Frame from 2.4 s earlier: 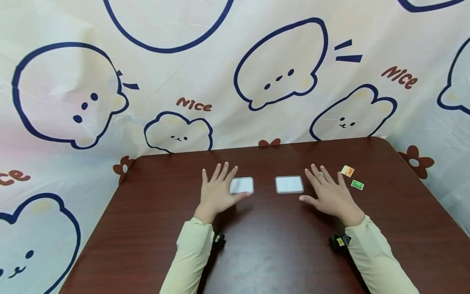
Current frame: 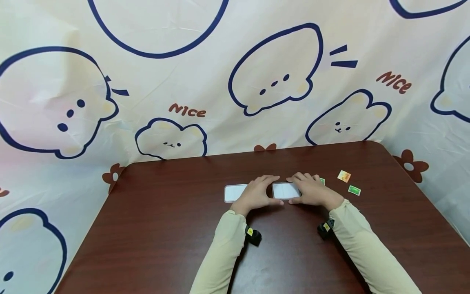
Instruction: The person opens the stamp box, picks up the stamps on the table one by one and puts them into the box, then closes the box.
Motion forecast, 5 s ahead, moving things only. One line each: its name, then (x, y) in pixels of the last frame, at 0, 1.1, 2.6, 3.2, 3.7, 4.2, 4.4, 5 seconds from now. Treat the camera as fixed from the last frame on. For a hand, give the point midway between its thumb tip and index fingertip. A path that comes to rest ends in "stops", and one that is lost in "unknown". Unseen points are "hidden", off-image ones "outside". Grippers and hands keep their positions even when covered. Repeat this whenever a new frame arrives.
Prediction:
clear plastic lid: (286, 190) (285, 191) (294, 212) (294, 226) stops
right hand: (283, 190) (282, 191) (291, 212) (291, 226) (292, 227) (292, 227) (292, 226) (290, 215)

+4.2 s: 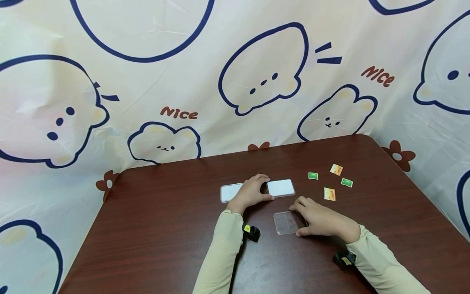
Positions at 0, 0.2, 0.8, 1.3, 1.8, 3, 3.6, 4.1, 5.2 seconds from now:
right hand: (287, 222) (287, 222) (285, 210) (268, 199) (255, 196) (236, 195) stops

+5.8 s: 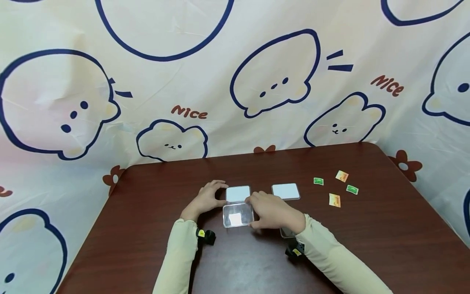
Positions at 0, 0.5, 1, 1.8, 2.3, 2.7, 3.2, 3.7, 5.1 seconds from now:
clear plastic lid: (238, 215) (241, 226) (242, 228) (241, 230) (245, 229) stops
left hand: (224, 195) (225, 194) (225, 194) (224, 192) (233, 186) (250, 183) (264, 185) (270, 188) (271, 192)
right hand: (243, 214) (247, 225) (247, 228) (246, 228) (260, 217) (287, 202) (312, 196) (326, 197) (330, 201)

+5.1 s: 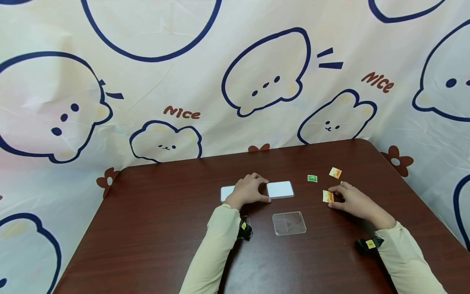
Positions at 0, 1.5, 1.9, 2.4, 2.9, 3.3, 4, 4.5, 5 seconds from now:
orange and white stamp: (328, 197) (323, 195) (308, 190) (288, 189) (279, 189) (277, 189) stops
right hand: (323, 198) (318, 196) (304, 190) (285, 188) (275, 188) (271, 189) (273, 187) (292, 174) (318, 165)

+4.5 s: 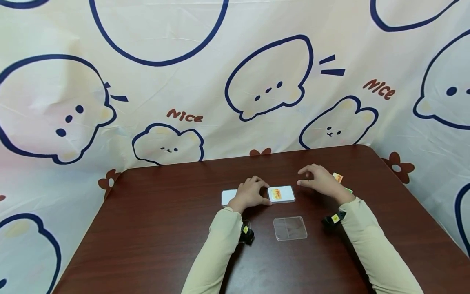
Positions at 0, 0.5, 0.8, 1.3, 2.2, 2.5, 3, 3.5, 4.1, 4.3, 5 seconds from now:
orange and white stamp: (337, 177) (337, 177) (337, 177) (336, 178) (336, 178) (336, 178) (337, 179) (338, 181) (320, 179) (312, 182) (290, 188)
right hand: (294, 178) (319, 170) (327, 171) (332, 176) (332, 178) (332, 179) (332, 179) (332, 181) (315, 180) (307, 182) (286, 188)

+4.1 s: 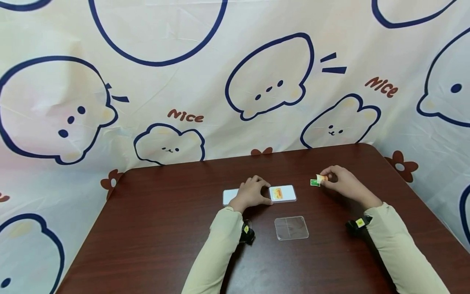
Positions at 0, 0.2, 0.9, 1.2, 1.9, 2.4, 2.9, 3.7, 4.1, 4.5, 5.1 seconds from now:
orange and white stamp: (322, 179) (313, 181) (291, 187) (290, 190) stops
right hand: (317, 179) (309, 181) (287, 188) (285, 190) (285, 192) (285, 192) (301, 181) (311, 183) (310, 183) (311, 184) (304, 181)

